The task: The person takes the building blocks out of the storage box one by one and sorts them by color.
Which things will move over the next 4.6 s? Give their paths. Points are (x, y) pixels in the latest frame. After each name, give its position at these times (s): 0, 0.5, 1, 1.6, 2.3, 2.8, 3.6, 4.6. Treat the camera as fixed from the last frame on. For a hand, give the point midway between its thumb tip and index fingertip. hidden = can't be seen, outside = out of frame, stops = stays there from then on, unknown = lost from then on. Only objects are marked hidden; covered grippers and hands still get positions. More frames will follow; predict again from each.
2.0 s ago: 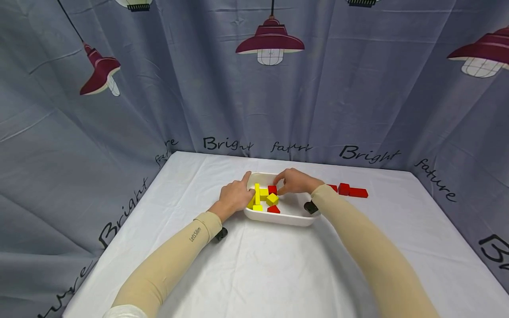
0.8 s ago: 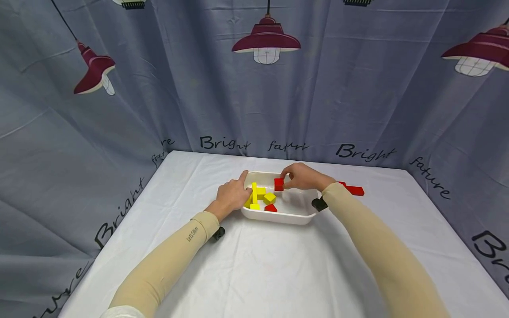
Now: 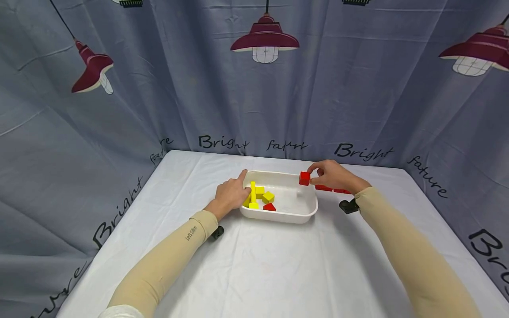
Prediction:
red cube block: (305, 178) (322, 180) (327, 189) (325, 195) stops
right hand: (314, 178) (332, 181) (337, 190) (335, 194) (328, 188) (315, 189) (295, 193) (280, 204)

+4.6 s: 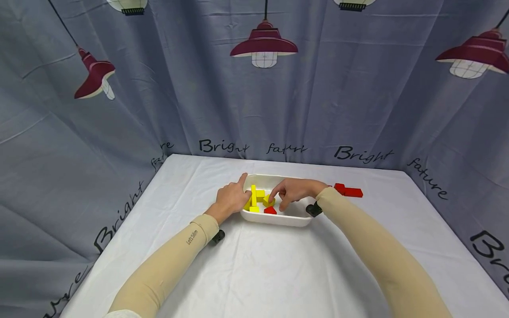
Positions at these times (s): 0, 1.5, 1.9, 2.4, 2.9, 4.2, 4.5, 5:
red cube block: (270, 211) (270, 210) (273, 205) (284, 197) (302, 189) (337, 194) (341, 198) (343, 200)
right hand: (280, 207) (278, 210) (280, 204) (291, 195) (309, 188) (345, 192) (349, 196) (352, 198)

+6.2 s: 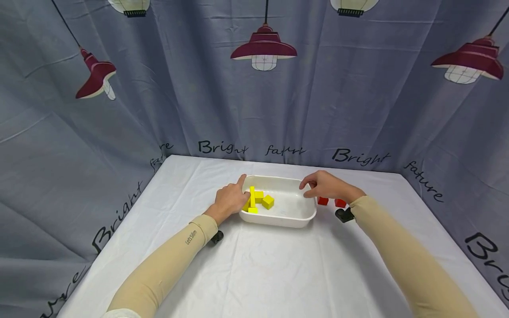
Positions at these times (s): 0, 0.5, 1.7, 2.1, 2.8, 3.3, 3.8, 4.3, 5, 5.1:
yellow cube block: (268, 202) (268, 202) (268, 202) (268, 202) (271, 201) (279, 194) (292, 192) (304, 193) (321, 194) (323, 195)
right hand: (309, 193) (295, 195) (278, 198) (276, 200) (278, 199) (287, 194) (300, 192) (313, 193) (330, 194) (332, 195)

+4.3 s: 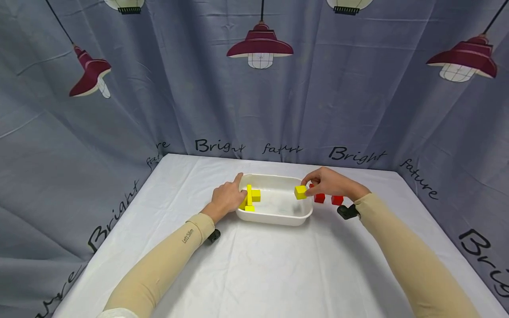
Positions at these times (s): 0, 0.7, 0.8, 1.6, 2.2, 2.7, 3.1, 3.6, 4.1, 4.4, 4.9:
yellow cube block: (301, 192) (317, 192) (319, 193) (322, 206) (318, 209) stops
right hand: (310, 192) (326, 192) (328, 193) (332, 205) (328, 209) (330, 206) (328, 199) (314, 193) (298, 193) (289, 191) (276, 192)

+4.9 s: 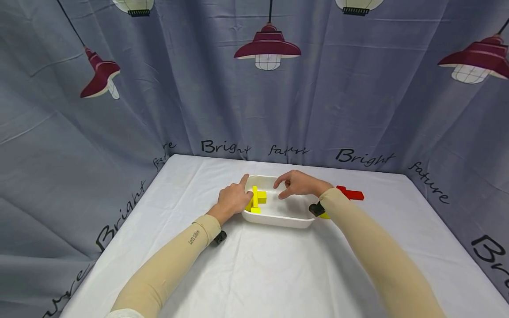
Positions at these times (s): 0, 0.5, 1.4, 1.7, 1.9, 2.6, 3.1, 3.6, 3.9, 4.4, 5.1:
yellow cube block: (262, 197) (262, 197) (262, 197) (262, 196) (265, 197) (280, 189) (297, 188) (314, 191) (324, 194) (337, 201) (344, 211)
right hand: (283, 193) (277, 196) (271, 198) (271, 197) (273, 196) (288, 190) (306, 189) (323, 191) (334, 195) (346, 203) (353, 212)

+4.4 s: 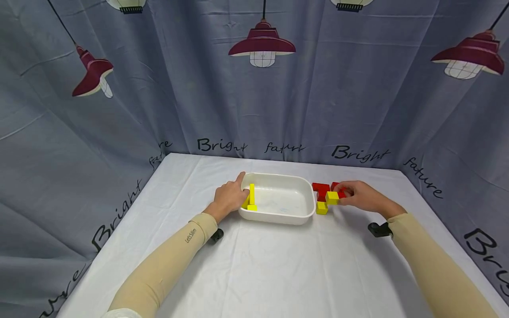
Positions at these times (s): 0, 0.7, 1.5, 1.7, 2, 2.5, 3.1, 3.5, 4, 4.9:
yellow cube block: (332, 198) (339, 208) stops
right hand: (342, 199) (348, 209) (348, 208) (345, 204) (336, 199) (317, 194) (294, 191) (282, 190) (271, 189) (259, 189)

